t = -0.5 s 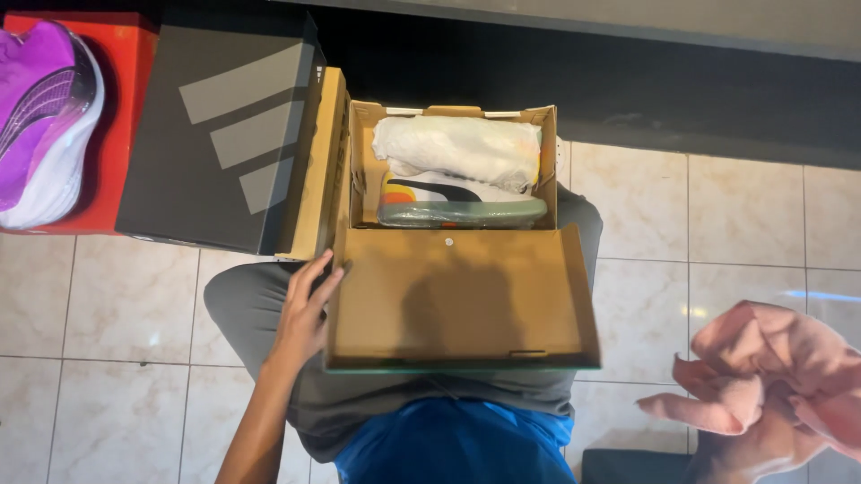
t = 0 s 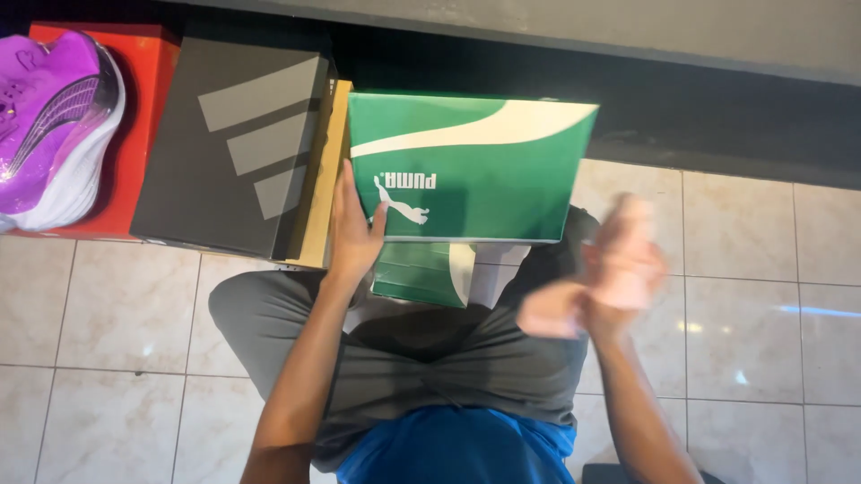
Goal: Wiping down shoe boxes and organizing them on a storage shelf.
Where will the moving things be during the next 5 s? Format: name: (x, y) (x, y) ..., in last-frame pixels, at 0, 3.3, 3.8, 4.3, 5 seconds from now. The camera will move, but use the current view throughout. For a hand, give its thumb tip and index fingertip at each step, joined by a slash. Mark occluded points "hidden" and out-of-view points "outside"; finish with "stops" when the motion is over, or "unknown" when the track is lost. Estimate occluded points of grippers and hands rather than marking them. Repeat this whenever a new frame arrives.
green and white Puma shoe box: (464, 168) hidden outside outside outside
pink cleaning cloth: (605, 276) hidden (830, 166) outside outside

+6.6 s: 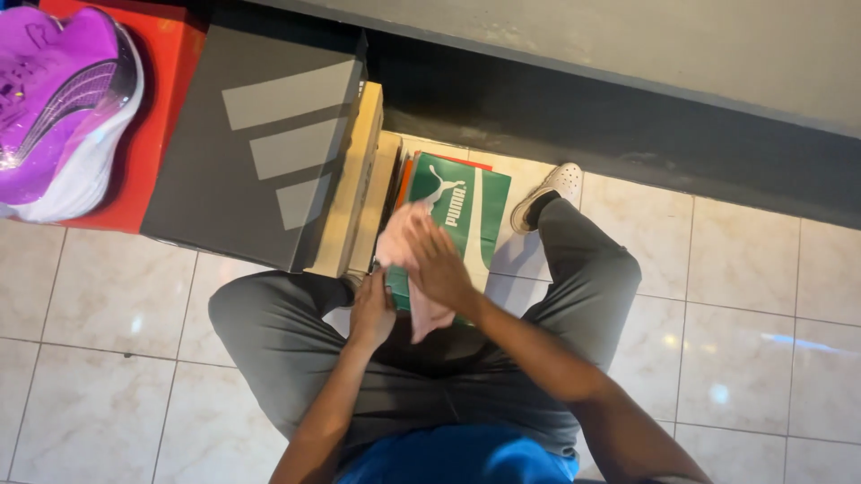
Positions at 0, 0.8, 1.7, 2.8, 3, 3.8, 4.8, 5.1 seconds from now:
worn green Puma shoe box: (451, 231) (442, 242) (429, 233) (439, 242) (449, 247) (462, 248) stops
pink cleaning cloth: (414, 262) (415, 244) (449, 227) (503, 227) (522, 259) (461, 283) (513, 285) (441, 271)
left hand: (387, 293)/(385, 276) (397, 287)/(382, 256) (406, 296)/(403, 260) (398, 296)/(366, 267) (403, 277)/(369, 248) (406, 269)/(389, 253) (398, 271)/(388, 258) (401, 275)/(390, 258)
right hand: (404, 261)/(402, 228) (401, 235)/(396, 206) (460, 190)/(477, 195) (469, 190)/(484, 178) (504, 215)/(520, 207) (448, 301)/(447, 271) (496, 280)/(492, 249) (447, 255)/(440, 252)

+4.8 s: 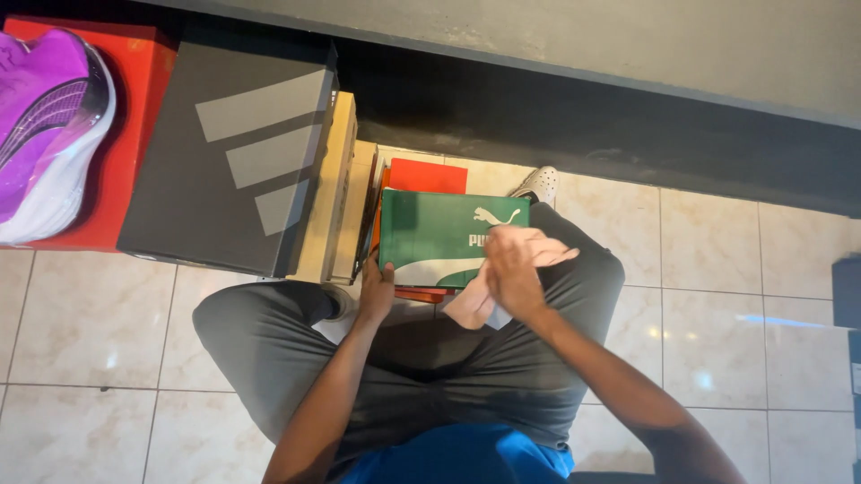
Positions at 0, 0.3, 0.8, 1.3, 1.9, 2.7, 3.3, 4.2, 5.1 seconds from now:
worn green Puma shoe box: (453, 241) (457, 241) (459, 245) (456, 242) (457, 243) (457, 246) (426, 243) stops
pink cleaning cloth: (504, 272) (434, 259) (417, 222) (414, 248) (434, 259) (474, 262) (438, 287) (438, 287) (401, 183)
left hand: (390, 262)/(380, 250) (393, 266)/(381, 250) (394, 267)/(382, 253) (388, 268)/(384, 257) (391, 265)/(382, 252) (398, 270)/(385, 276) (408, 256)/(376, 230) (395, 252)/(372, 238) (375, 252)/(376, 250)
right hand: (488, 268)/(483, 237) (440, 243)/(432, 240) (431, 247)/(431, 224) (411, 275)/(420, 266) (412, 297)/(409, 259) (479, 215)/(482, 202) (464, 236)/(475, 235) (467, 271)/(482, 256) (408, 202)/(394, 177)

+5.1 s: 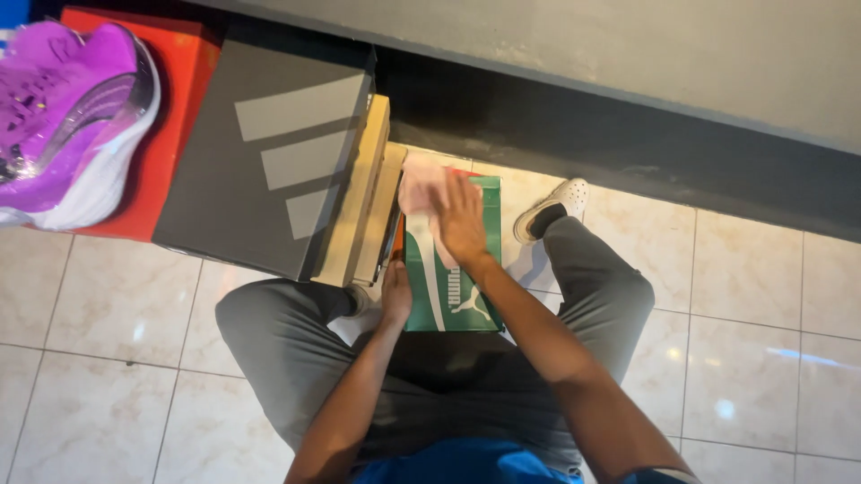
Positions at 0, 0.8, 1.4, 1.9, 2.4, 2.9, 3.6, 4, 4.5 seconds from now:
worn green Puma shoe box: (453, 255) (456, 250) (456, 254) (459, 251) (456, 252) (457, 257) (457, 253) (452, 255) (481, 242)
pink cleaning cloth: (430, 195) (443, 271) (436, 189) (469, 270) (454, 188) (490, 299) (490, 174) (501, 204) (542, 281)
left hand: (398, 261)/(399, 259) (402, 260)/(403, 257) (405, 263)/(406, 260) (405, 264)/(410, 263) (413, 264)/(404, 254) (414, 270)/(406, 256) (426, 282)/(407, 259) (425, 322)/(426, 318) (436, 281)/(418, 243)
right hand: (435, 214)/(424, 189) (445, 315)/(441, 279) (434, 219)/(433, 186) (466, 303)/(466, 269) (449, 221)/(455, 190) (486, 281)/(505, 276) (478, 191)/(501, 154) (495, 198)/(515, 194) (544, 263)/(563, 269)

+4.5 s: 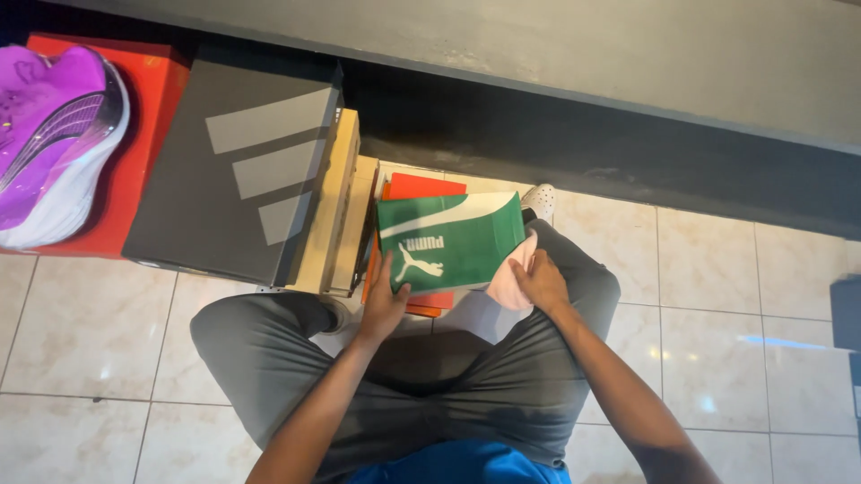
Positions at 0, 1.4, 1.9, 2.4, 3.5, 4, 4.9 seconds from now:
worn green Puma shoe box: (451, 243) (448, 238) (447, 235) (446, 240) (433, 253) stops
pink cleaning cloth: (513, 278) (486, 237) (399, 236) (473, 197) (478, 296) (476, 197) (475, 201)
left hand: (409, 283)/(388, 247) (399, 297)/(406, 257) (400, 293)/(396, 264) (394, 293)/(393, 255) (403, 277)/(384, 249) stops
right hand: (514, 260)/(532, 265) (486, 259)/(496, 241) (399, 253)/(385, 230) (475, 207)/(484, 193) (469, 274)/(476, 277) (466, 192)/(476, 206) (460, 194)/(467, 203)

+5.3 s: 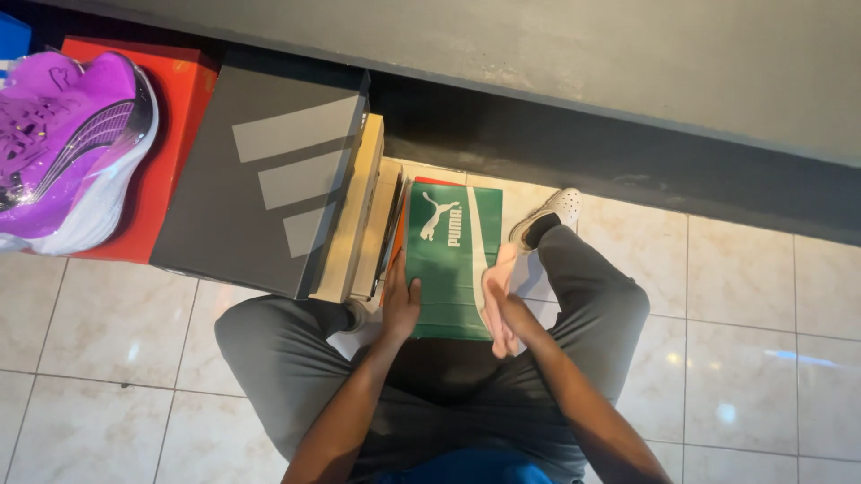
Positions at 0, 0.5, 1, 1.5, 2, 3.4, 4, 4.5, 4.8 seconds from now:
worn green Puma shoe box: (453, 261) (461, 269) (449, 264) (433, 264) (426, 253) (426, 257) (416, 260) (423, 254) (423, 257)
pink cleaning cloth: (500, 298) (506, 337) (412, 291) (409, 291) (385, 271) (396, 279) (401, 162) (415, 256) (389, 285)
left hand: (416, 279)/(403, 251) (428, 304)/(423, 269) (408, 349)/(387, 308) (384, 344)/(380, 326) (366, 333)/(357, 307) (376, 341)/(362, 310) (372, 340)/(363, 310) (374, 333)/(370, 310) (372, 329)/(366, 305)
right hand: (491, 284)/(490, 309) (508, 317)/(491, 344) (417, 309)/(410, 295) (389, 330)/(396, 305) (370, 312)/(368, 286) (383, 323)/(400, 305) (398, 200)/(399, 189) (406, 294)/(409, 277) (384, 314)/(386, 291)

